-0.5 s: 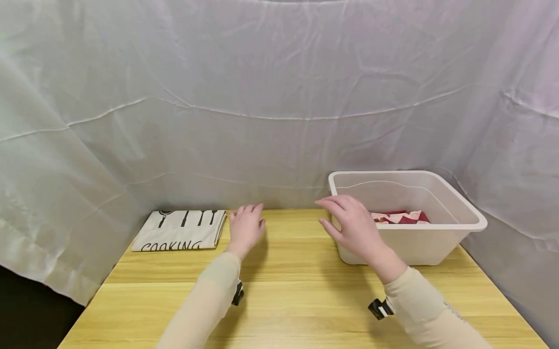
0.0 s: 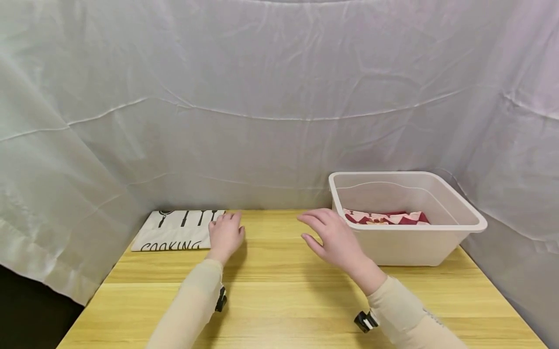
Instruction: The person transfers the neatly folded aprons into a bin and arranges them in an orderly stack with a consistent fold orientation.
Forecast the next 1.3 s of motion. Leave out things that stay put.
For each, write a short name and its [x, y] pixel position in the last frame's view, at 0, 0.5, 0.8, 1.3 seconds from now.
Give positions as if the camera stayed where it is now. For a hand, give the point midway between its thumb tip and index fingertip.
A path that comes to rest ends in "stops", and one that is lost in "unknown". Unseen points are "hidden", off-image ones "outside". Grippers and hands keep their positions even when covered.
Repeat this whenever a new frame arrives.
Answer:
left hand: [244, 220] [226, 224] [213, 229] [207, 241]
right hand: [302, 227] [293, 237] [290, 239] [286, 239]

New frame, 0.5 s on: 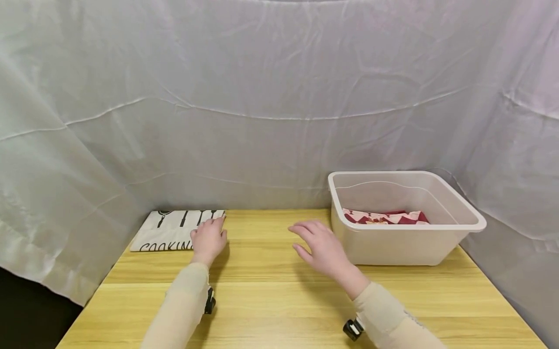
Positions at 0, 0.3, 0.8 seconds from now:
left hand: [225, 224] [212, 229] [207, 241]

